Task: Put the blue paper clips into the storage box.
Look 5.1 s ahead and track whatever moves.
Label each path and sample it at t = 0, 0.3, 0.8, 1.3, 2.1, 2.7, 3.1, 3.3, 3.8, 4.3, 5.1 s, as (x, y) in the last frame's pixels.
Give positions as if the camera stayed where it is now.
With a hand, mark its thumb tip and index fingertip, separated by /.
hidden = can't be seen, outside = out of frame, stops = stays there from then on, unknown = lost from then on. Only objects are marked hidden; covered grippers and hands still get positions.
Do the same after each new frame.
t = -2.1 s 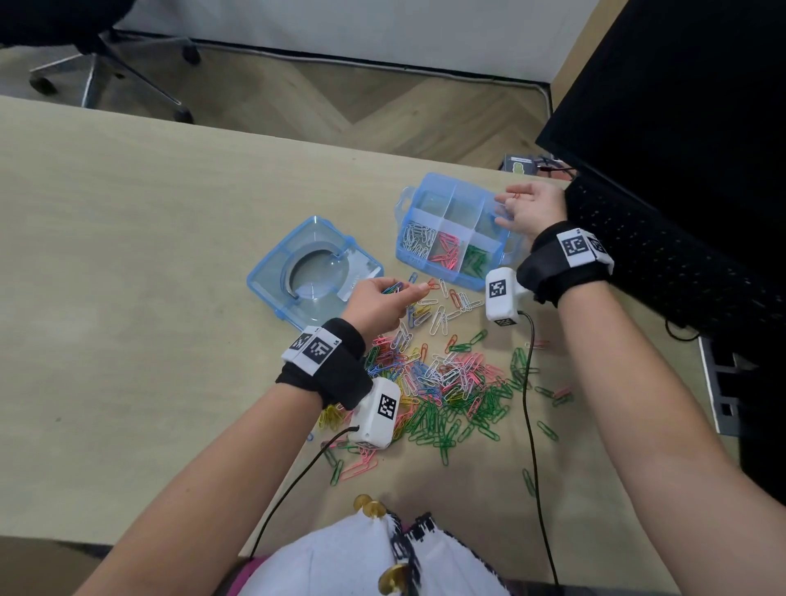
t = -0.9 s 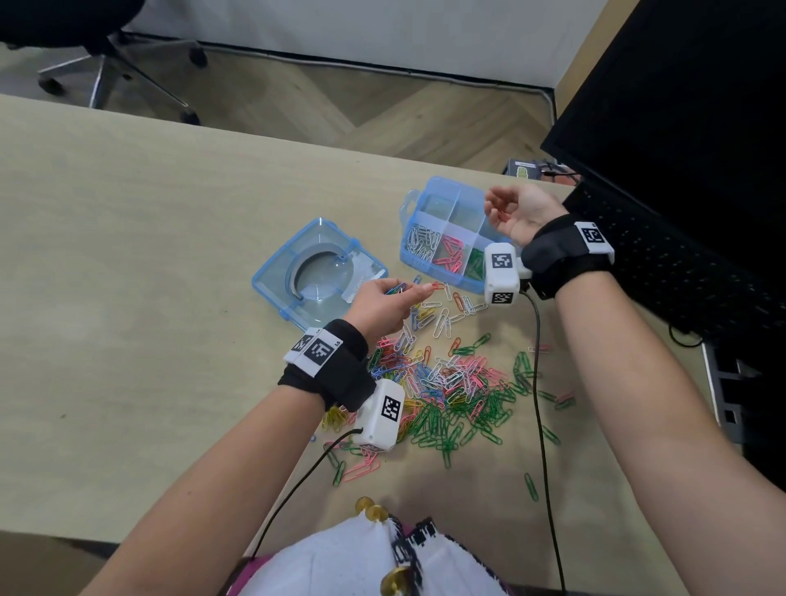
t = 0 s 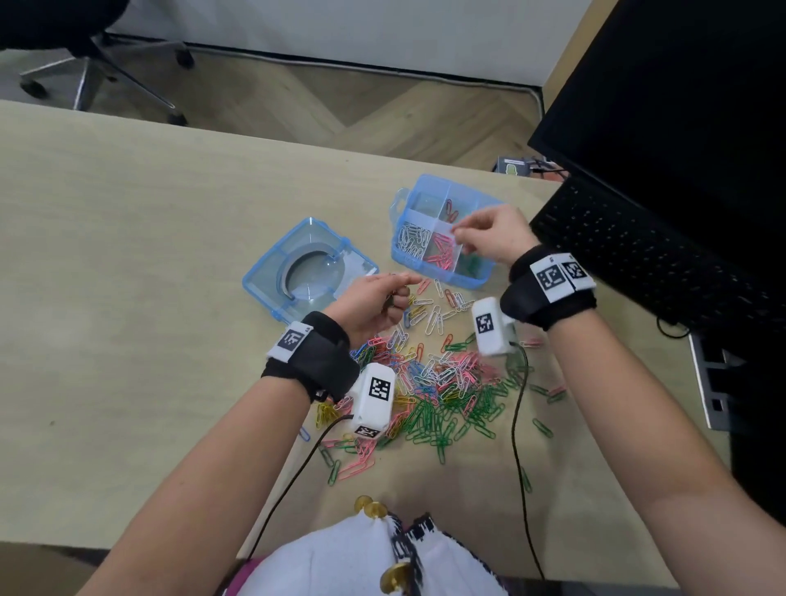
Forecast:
small bunch of mixed paper clips: (389, 290) (389, 292) (392, 289) (403, 288) (394, 262) (382, 260) (374, 259) (370, 258) (372, 267) (383, 261) (402, 272)
green paper clips: hidden hidden hidden hidden hidden hidden hidden hidden (377, 263) (389, 252) (423, 246)
left hand: (405, 278)/(419, 281) (395, 266)/(423, 268) (377, 259)/(403, 277) (389, 260)/(428, 268) (431, 245)/(428, 266) (439, 283)/(435, 280) (407, 256)/(402, 268) (408, 255)/(403, 262) (378, 246)/(404, 242) (383, 247)/(407, 238) (415, 250)/(421, 242)
right hand: (456, 237)/(451, 236) (448, 212)/(441, 207) (388, 301)/(381, 287) (439, 260)/(434, 253) (462, 244)/(445, 252) (447, 258)/(442, 261) (421, 221)/(412, 226) (404, 235)/(398, 244) (441, 231)/(429, 233) (387, 263)/(392, 259) (432, 247)/(433, 253)

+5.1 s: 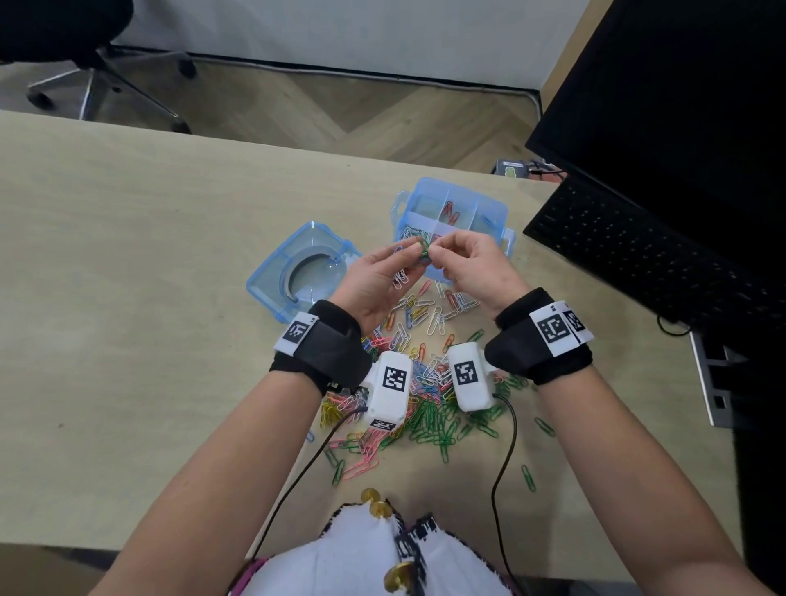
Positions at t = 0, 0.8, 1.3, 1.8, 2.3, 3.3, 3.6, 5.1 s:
small bunch of mixed paper clips: (403, 273) (395, 279) (390, 289) (396, 295) (402, 293) (397, 289) (400, 298) (402, 278)
green paper clips: (424, 247) (433, 240) (471, 247) (469, 261) hidden hidden hidden hidden
left hand: (415, 251)/(421, 243) (410, 251)/(415, 251) (406, 263)/(409, 265) (410, 270)/(415, 274) (418, 267)/(425, 271) (413, 271)/(427, 264) (417, 283)/(431, 273) (394, 257)/(417, 256)
right hand: (432, 248)/(433, 253) (443, 244)/(444, 246) (478, 247)/(475, 248) (497, 246)/(490, 243) (433, 264)/(430, 262) (422, 274)/(416, 271) (431, 276)/(425, 274) (425, 261)/(425, 248)

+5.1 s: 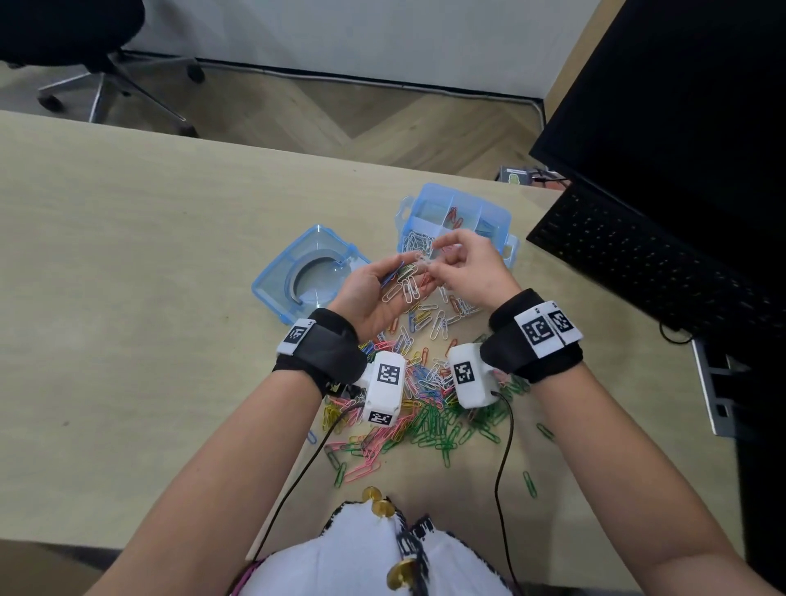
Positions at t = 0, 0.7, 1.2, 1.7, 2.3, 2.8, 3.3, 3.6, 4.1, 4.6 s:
small bunch of mixed paper clips: (407, 283) (417, 275) (410, 274) (392, 275) (384, 272) (386, 273) (367, 274) stops
left hand: (399, 261)/(422, 260) (404, 248)/(425, 244) (401, 253)/(428, 248) (387, 258)/(414, 251) (380, 256)/(404, 253) (387, 256)/(413, 257) (372, 258)/(392, 252) stops
right hand: (430, 265)/(429, 253) (403, 275)/(418, 270) (402, 280)/(411, 285) (453, 231)/(467, 240) (427, 222)/(421, 224) (402, 269)/(399, 262) (430, 218)/(428, 211) (437, 228)/(435, 220) (418, 237)/(410, 234) (417, 239)/(409, 234)

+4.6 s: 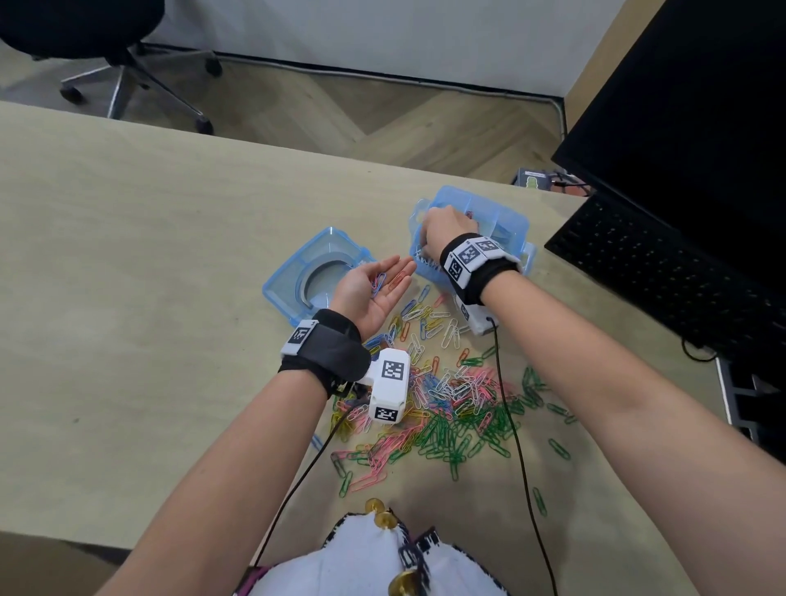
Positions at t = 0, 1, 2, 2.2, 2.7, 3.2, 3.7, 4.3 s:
small bunch of mixed paper clips: (378, 284) (386, 290) (416, 286) (414, 285) (409, 291) hidden hidden hidden
left hand: (386, 265)/(403, 258) (395, 271)/(413, 264) (413, 265)/(445, 270) (410, 265)/(442, 267) (413, 276)/(436, 265) (424, 284)/(439, 274) (418, 287)/(438, 274) (437, 273)/(438, 268)
right hand: (431, 244)/(423, 239) (440, 221)/(436, 224) (439, 289)/(434, 276) (440, 284)/(439, 276) (465, 269)/(447, 265) (426, 295)/(430, 287) (503, 241)/(483, 237) (498, 245)/(497, 224)

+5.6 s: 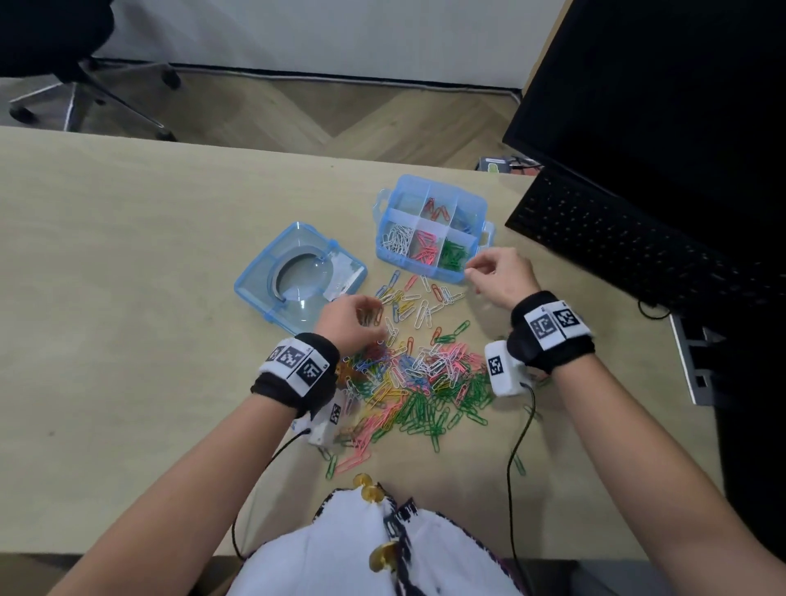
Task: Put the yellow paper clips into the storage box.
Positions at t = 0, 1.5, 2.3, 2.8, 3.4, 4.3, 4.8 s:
large bunch of mixed paper clips: (415, 366) (409, 329) (395, 313) (390, 303) (392, 297) (386, 293) (386, 295)
left hand: (390, 331)/(382, 306) (392, 302)/(411, 322) (390, 290)/(414, 296) (383, 282)/(411, 281) (385, 274)/(414, 277) (380, 271)/(408, 271) (380, 272)/(403, 274)
right hand: (468, 270)/(465, 268) (426, 319)/(422, 316) (423, 311)/(419, 291) (444, 246)/(451, 226) (398, 273)/(399, 260) (400, 248)/(395, 240) (399, 278)/(393, 272)

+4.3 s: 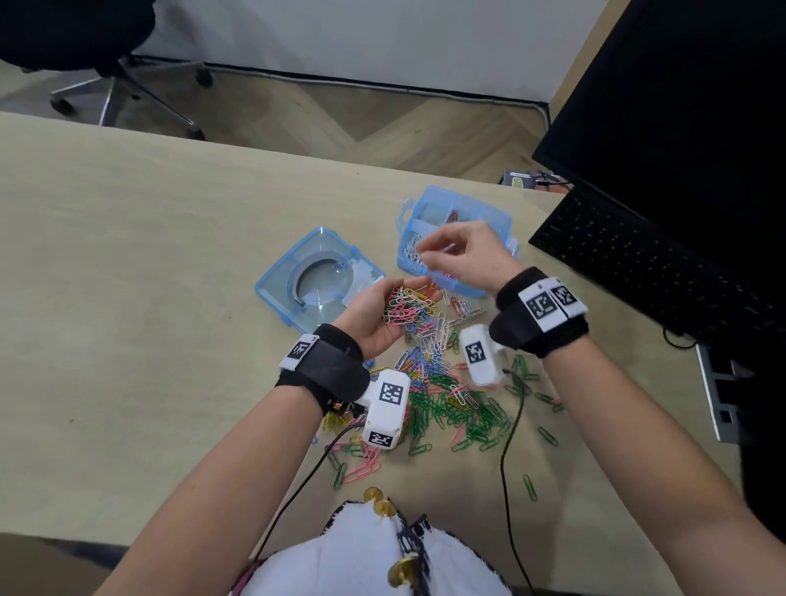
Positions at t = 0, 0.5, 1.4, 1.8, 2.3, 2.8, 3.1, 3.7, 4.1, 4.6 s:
large bunch of mixed paper clips: (407, 305) (406, 306) (402, 298) (385, 291) (390, 291) (403, 294) (400, 300) stops
yellow paper clips: hidden (416, 283) (451, 269) (458, 241) (435, 215) stops
left hand: (402, 282)/(430, 284) (402, 283)/(425, 287) (395, 275)/(423, 271) (378, 270)/(406, 264) (384, 270)/(410, 265) (399, 270)/(424, 273) (399, 272)/(422, 275) (399, 272)/(429, 266) (394, 273)/(421, 269) (397, 277)/(423, 274)
right hand: (424, 260)/(419, 252) (421, 291)/(415, 285) (457, 259)/(456, 270) (453, 232)/(445, 232) (453, 201)/(445, 199) (410, 286)/(404, 265) (411, 295)/(406, 287) (445, 263)/(427, 269) (475, 253)/(474, 242) (446, 238)/(441, 227)

